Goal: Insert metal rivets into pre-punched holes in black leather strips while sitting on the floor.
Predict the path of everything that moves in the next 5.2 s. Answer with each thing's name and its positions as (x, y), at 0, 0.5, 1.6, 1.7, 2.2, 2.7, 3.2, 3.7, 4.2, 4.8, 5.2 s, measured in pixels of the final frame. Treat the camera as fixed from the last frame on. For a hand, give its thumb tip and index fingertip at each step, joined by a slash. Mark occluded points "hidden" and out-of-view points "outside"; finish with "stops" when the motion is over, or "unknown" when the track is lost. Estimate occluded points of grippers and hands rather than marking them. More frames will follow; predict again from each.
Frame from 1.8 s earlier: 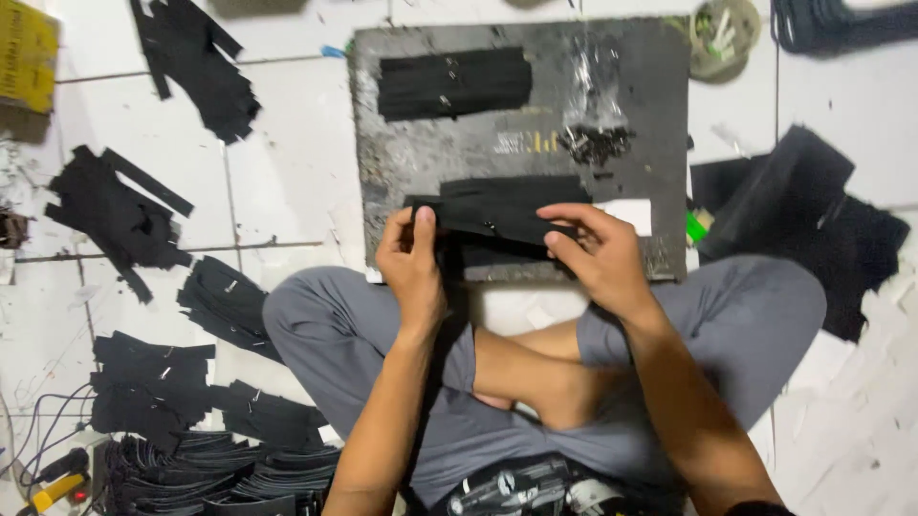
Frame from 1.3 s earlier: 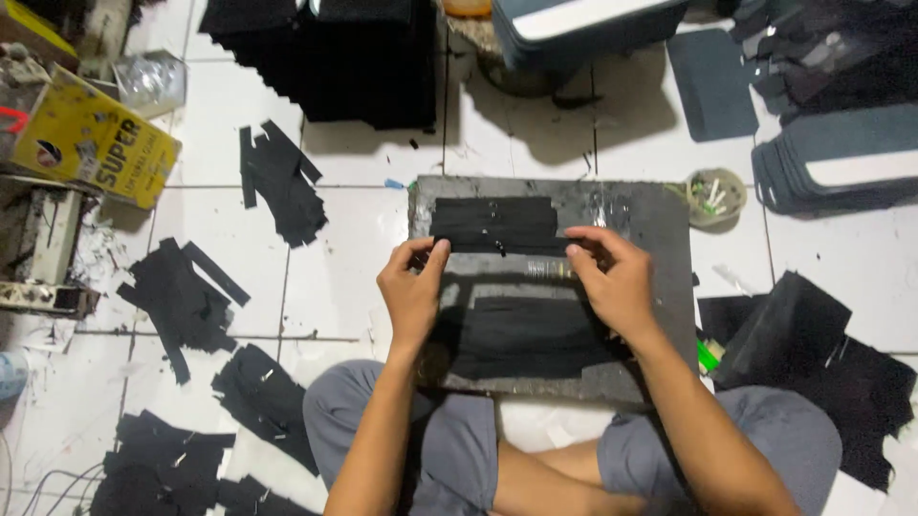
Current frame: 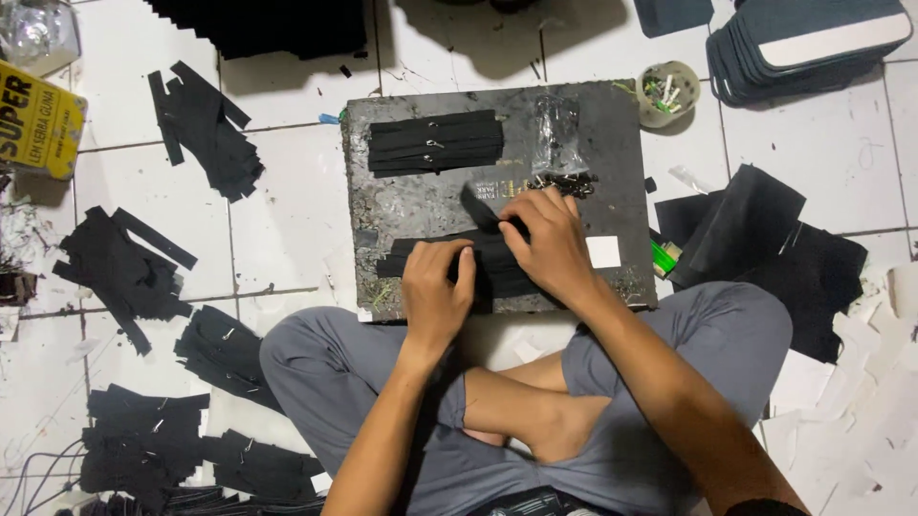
black zipper strip: (482, 218) (517, 274) (521, 301) stops
small metal zipper slider: hidden hidden hidden hidden hidden (543, 281) (523, 290) stops
left hand: (467, 249)/(474, 244) (510, 268)/(510, 272) (519, 291)/(522, 288) (524, 294)/(525, 292) (514, 294)/(520, 294) (509, 291)/(514, 288) (511, 298)/(509, 297) (513, 300)/(511, 299) (511, 292)/(514, 292) stops
right hand: (502, 227)/(504, 220) (526, 303)/(535, 269) (531, 297)/(530, 292) (534, 296)/(534, 291) (562, 235)/(562, 231) (547, 276)/(543, 274) (531, 291)/(521, 292) (532, 296)/(524, 296) (537, 287)/(526, 280) (527, 289)/(525, 280) (531, 292)/(529, 287)

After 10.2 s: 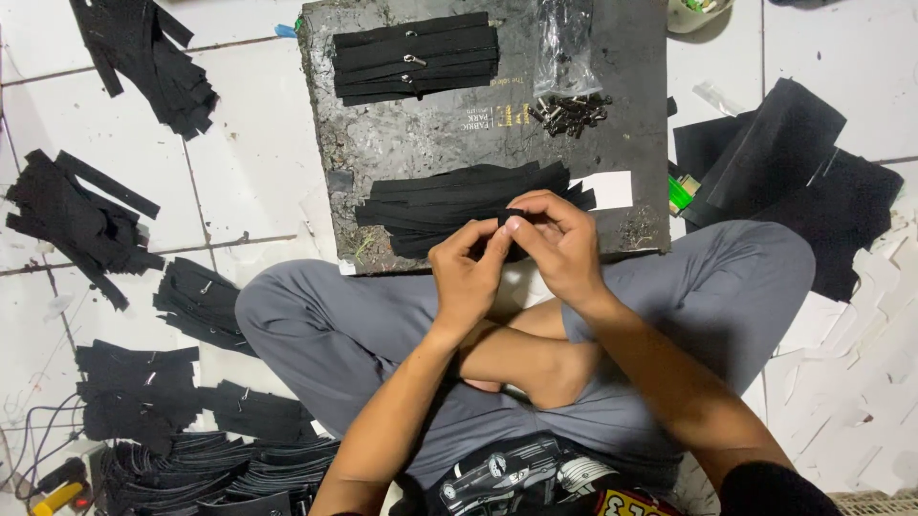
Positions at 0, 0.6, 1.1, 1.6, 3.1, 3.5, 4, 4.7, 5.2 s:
black zipper strip: (509, 234) (488, 230) (491, 228) (488, 219) (432, 104) (419, 64) hidden hidden hidden
black zipper strip: hidden hidden hidden hidden hidden hidden (447, 186) (497, 236) (510, 253)
small metal zipper slider: hidden hidden (494, 223) (485, 216) (435, 110) (421, 68) hidden hidden hidden
left hand: (509, 228)/(513, 229) (465, 214)/(470, 213) (475, 211)/(475, 219) (462, 205)/(459, 227) (364, 119)/(350, 115) (340, 123)/(332, 113) (431, 211)/(432, 199) (476, 210)/(480, 205) (497, 238)/(501, 232)
right hand: (513, 220)/(510, 217) (503, 246)/(505, 243) (509, 232)/(507, 215) (505, 232)/(508, 197) (514, 96)/(508, 78) (500, 107)/(495, 83) (481, 187)/(481, 175) (506, 277)/(509, 251) (520, 240)/(518, 229)

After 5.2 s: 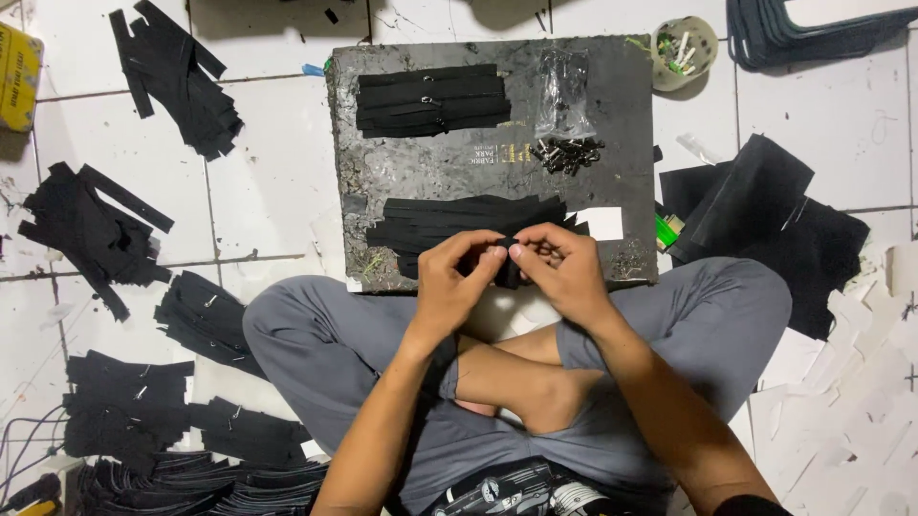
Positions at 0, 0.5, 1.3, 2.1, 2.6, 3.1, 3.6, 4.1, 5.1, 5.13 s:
black zipper strip: (508, 264) (500, 271) (528, 269) (512, 273) (510, 266) (509, 268) (510, 267) (511, 266) (513, 276) (514, 276)
small metal zipper slider: hidden hidden hidden (535, 250) (519, 249) (516, 256) (516, 257) (515, 255) hidden hidden
left hand: (497, 247)/(501, 242) (493, 251)/(500, 253) (520, 259)/(518, 261) (503, 254)/(508, 253) (505, 258)/(506, 261) (505, 259)/(499, 265) (503, 258)/(501, 264) stops
right hand: (517, 254)/(515, 243) (514, 261)/(512, 254) (550, 189)/(552, 174) (538, 243)/(550, 239) (527, 252)/(526, 243) (522, 259)/(520, 250) (525, 259)/(519, 249) (521, 258)/(518, 247) (521, 257)/(512, 255) (521, 257)/(512, 255)

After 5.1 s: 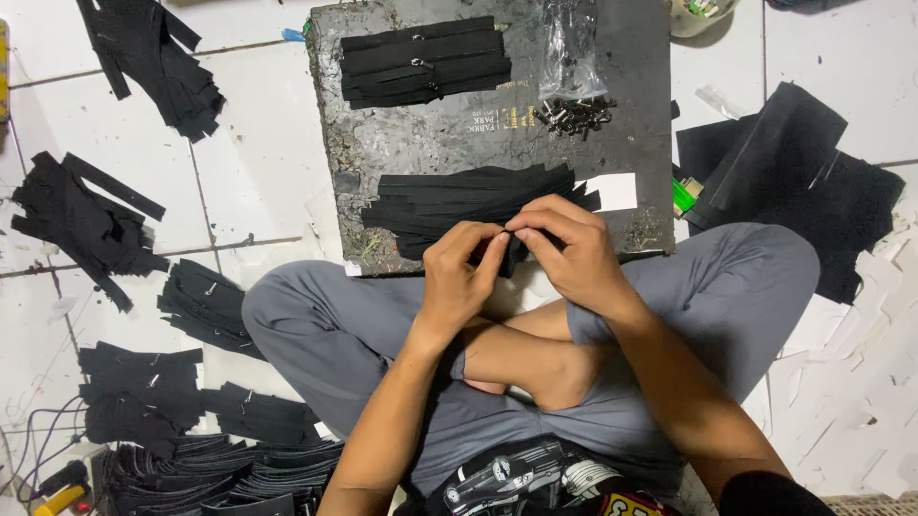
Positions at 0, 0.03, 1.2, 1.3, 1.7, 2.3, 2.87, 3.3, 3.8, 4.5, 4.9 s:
black zipper strip: (512, 251) (512, 251) (509, 238) (509, 238) (510, 238) (506, 237) (509, 237) (506, 238) (507, 237) (494, 239) (483, 228)
left hand: (501, 234)/(503, 233) (502, 234)/(503, 234) (504, 233)/(508, 230) (506, 233)/(510, 231) (505, 235)/(512, 238) (502, 231)/(505, 234) (505, 233)/(509, 235) (502, 233)/(505, 233) (502, 234)/(507, 233) (487, 225)/(488, 227) (470, 223)/(467, 218)
right hand: (520, 230)/(510, 228) (520, 230)/(511, 229) (511, 227)/(508, 220) (510, 229)/(508, 222) (511, 226)/(508, 223) (506, 225)/(503, 216) (509, 226)/(508, 221) (506, 226)/(505, 213) (508, 225)/(507, 217) (502, 252)/(507, 245) (506, 248)/(499, 222)

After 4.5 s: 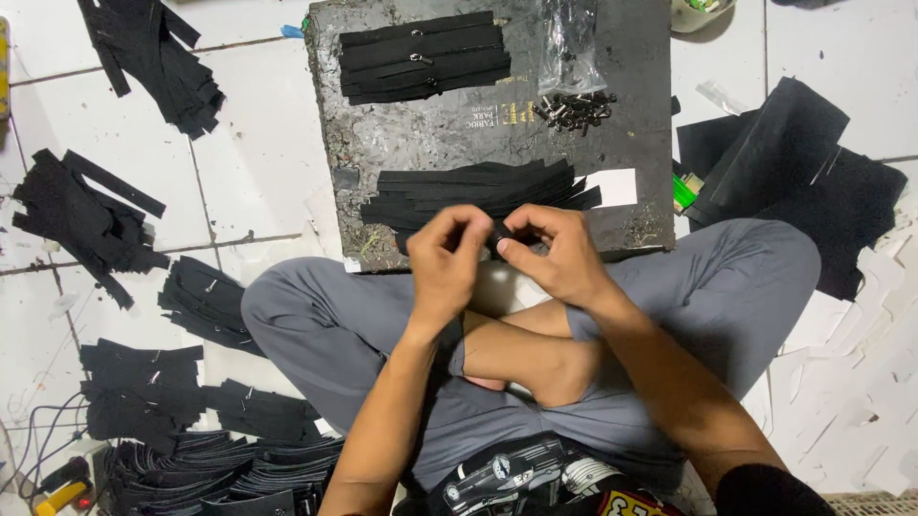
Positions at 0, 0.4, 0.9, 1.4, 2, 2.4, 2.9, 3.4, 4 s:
black zipper strip: (495, 235) (484, 224) (481, 219) (465, 215) (437, 111) (430, 71) hidden hidden hidden
black zipper strip: hidden hidden hidden hidden hidden hidden (476, 187) (483, 199) (501, 220)
small metal zipper slider: hidden (492, 225) (483, 225) (467, 221) (434, 118) (430, 77) hidden hidden hidden
left hand: (487, 221)/(489, 223) (471, 219)/(468, 214) (467, 218)/(466, 229) (407, 208)/(409, 218) (380, 129)/(372, 132) (365, 121)/(348, 101) (472, 210)/(474, 198) (471, 217)/(474, 207) (491, 188)/(497, 198)
right hand: (503, 248)/(508, 241) (507, 244)/(500, 218) (501, 238)/(499, 232) (526, 231)/(518, 201) (523, 101)/(523, 73) (498, 118)/(491, 103) (502, 194)/(500, 179) (512, 187)/(505, 184) (517, 235)/(512, 197)

